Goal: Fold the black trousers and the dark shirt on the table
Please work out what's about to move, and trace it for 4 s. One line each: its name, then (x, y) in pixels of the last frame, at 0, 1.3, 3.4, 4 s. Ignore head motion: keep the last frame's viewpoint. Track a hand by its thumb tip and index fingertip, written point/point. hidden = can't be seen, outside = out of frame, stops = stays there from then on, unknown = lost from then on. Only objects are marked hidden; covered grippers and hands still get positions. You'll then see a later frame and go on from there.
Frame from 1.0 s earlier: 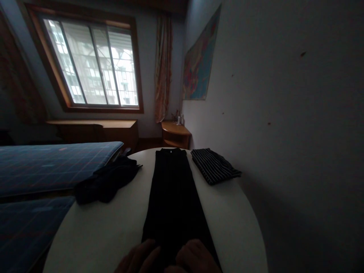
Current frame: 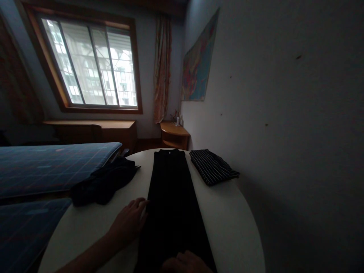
left hand: (144, 213)/(150, 205) (151, 203)/(157, 200) (162, 215)/(162, 212) (151, 263)/(160, 250)
right hand: outside/(161, 270) (149, 260)/(147, 243) (158, 272)/(152, 267) (173, 181)/(172, 178)

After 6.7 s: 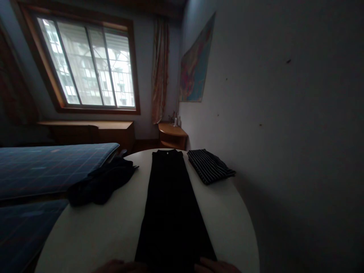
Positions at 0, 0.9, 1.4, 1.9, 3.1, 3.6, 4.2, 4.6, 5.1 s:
black mock-neck garment: hidden hidden (169, 196) (168, 195) (168, 216) (169, 216) (168, 210) (170, 211) (171, 212)

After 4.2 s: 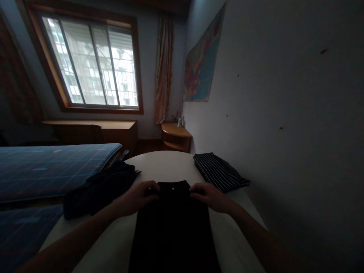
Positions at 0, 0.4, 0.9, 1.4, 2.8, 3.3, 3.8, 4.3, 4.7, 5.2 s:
black mock-neck garment: (173, 227) (175, 223) (175, 224) (174, 216) (174, 253) (174, 245) (175, 229) (177, 204) (185, 222) (185, 221)
left hand: (158, 196)/(159, 193) (158, 183)/(161, 180) (160, 190)/(159, 184) (160, 176)/(161, 171) (168, 227)/(172, 210) (164, 236)/(164, 209) (168, 218)/(169, 199) (170, 194)/(167, 182) (165, 187)/(166, 181) (165, 185)/(166, 183)
right hand: (190, 195)/(188, 193) (188, 180)/(184, 179) (184, 187)/(185, 185) (187, 174)/(187, 168) (179, 235)/(178, 217) (172, 247)/(177, 213) (172, 231)/(174, 203) (177, 196)/(182, 182) (189, 199)/(194, 201) (188, 202)/(189, 202)

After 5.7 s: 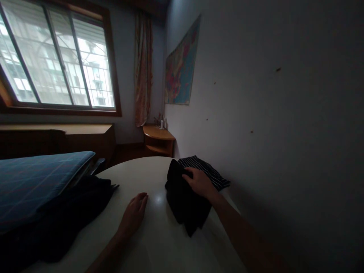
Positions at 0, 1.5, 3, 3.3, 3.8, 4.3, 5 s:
black mock-neck garment: (188, 199) (206, 173) stops
dark navy collared shirt: (54, 224) (54, 224) (152, 222) (155, 222) (162, 215) (153, 221) (152, 222)
left hand: (146, 197)/(147, 196) (147, 201)/(148, 197) (139, 206)/(134, 189) (142, 192)/(144, 187) (160, 208)/(143, 180) (139, 190)/(140, 172) (130, 228)/(133, 194)
right hand: (183, 175)/(182, 169) (191, 164)/(191, 164) (176, 193)/(174, 193) (184, 188)/(184, 191) (182, 185)/(186, 175) (176, 212)/(175, 187) (177, 219)/(176, 200)

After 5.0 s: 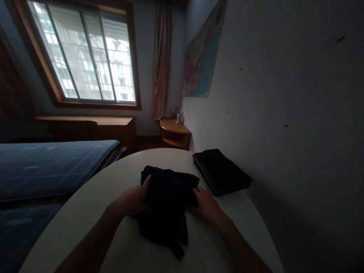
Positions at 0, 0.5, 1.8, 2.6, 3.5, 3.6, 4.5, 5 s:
dark navy collared shirt: (166, 205) (156, 188) (166, 181) (178, 230) (168, 221) (168, 224) (167, 238) (166, 238)
left hand: (147, 207)/(150, 179) (138, 170)/(131, 158) (154, 200)/(156, 173) (144, 223)/(150, 214) outside (148, 246)/(151, 242) (146, 193)/(147, 186) (150, 198)/(153, 189)
right hand: (189, 208)/(189, 190) (200, 179)/(203, 169) (194, 182)/(195, 169) (217, 206)/(215, 202) outside (193, 238)/(186, 227) (188, 197)/(185, 193) (189, 199)/(189, 197)

